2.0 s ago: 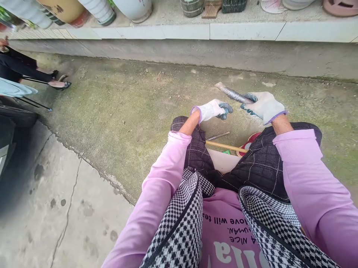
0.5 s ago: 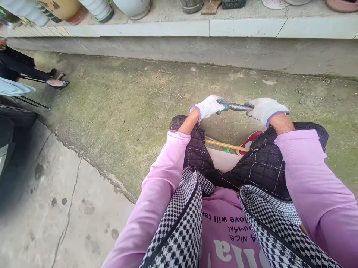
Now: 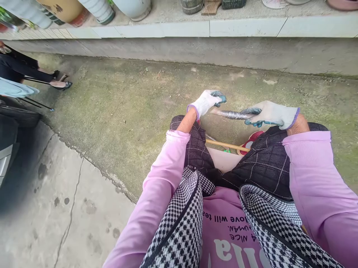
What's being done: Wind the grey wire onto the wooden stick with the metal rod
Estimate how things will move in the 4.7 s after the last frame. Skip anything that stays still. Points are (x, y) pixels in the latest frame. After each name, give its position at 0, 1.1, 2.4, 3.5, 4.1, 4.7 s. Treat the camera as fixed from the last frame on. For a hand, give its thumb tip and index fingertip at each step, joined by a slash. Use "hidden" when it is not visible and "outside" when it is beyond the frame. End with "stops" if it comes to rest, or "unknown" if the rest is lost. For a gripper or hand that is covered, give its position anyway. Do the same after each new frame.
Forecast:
wooden stick wrapped with wire: (234, 115) (236, 117) (235, 95) (229, 96) stops
grey wire: (233, 115) (235, 117) (235, 95) (230, 96) stops
left hand: (222, 102)/(223, 100) (221, 106)/(223, 105) (229, 93)/(226, 99) (232, 84)/(224, 92) (230, 86)/(224, 89) (234, 85)/(228, 88)
right hand: (244, 124)/(238, 120) (247, 122)/(243, 121) (243, 106)/(239, 100) (229, 107)/(230, 106) (227, 102)/(231, 104) (228, 100)/(233, 107)

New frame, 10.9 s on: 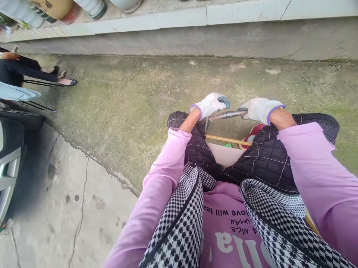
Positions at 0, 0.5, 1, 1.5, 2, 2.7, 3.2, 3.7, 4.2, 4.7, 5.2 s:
wooden stick wrapped with wire: (230, 114) (230, 107) (229, 99) (235, 112) (232, 99) (241, 76) (236, 95) (249, 81) (246, 74) (237, 88) (240, 90)
grey wire: (230, 114) (228, 128) (227, 99) (232, 112) (231, 98) (239, 74) (232, 92) (245, 78) (242, 71) (234, 84) (238, 88)

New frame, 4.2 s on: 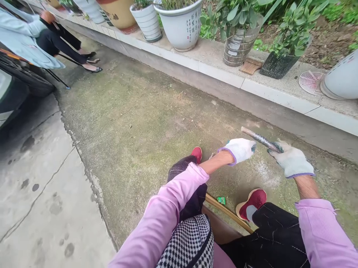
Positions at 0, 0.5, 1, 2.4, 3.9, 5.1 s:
wooden stick wrapped with wire: (263, 141) (251, 150) (255, 159) (278, 128) (280, 136) (261, 135)
grey wire: (262, 140) (251, 149) (254, 158) (279, 128) (280, 136) (260, 135)
left hand: (253, 149)/(252, 151) (244, 144)/(243, 146) (252, 143)/(249, 141) (255, 143)/(260, 147) (261, 156)/(262, 157) (254, 146)/(255, 149)
right hand: (268, 149)/(262, 147) (259, 160)/(256, 158) (265, 170)/(263, 168) (276, 144)/(276, 140) (272, 151)/(277, 150) (264, 150)/(268, 149)

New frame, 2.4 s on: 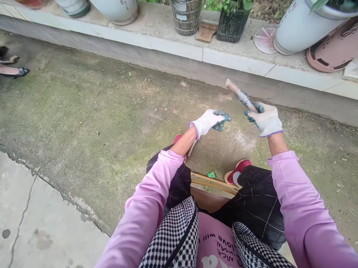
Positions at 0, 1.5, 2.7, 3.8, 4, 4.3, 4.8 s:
wooden stick wrapped with wire: (243, 98) (245, 105) (230, 109) (229, 130) (231, 120) (236, 100) (232, 126)
grey wire: (243, 98) (245, 104) (228, 108) (228, 130) (225, 133) (236, 100) (229, 126)
left hand: (225, 118)/(229, 121) (232, 128)/(234, 129) (225, 120)/(226, 124) (218, 119)/(217, 122) (218, 117)/(218, 117) (224, 124)/(226, 127) (219, 122)/(220, 127)
right hand: (244, 113)/(244, 110) (241, 121)/(245, 119) (235, 122)/(238, 120) (242, 136)/(239, 135) unknown

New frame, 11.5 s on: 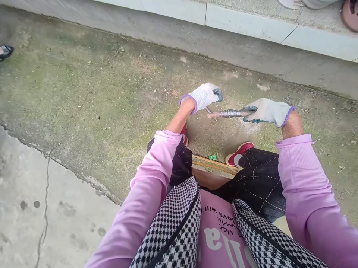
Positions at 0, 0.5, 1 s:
wooden stick wrapped with wire: (230, 114) (246, 64) (274, 55)
grey wire: (230, 113) (246, 64) (274, 53)
right hand: (242, 122)/(240, 120) (235, 92)/(241, 83) (249, 81)/(260, 74)

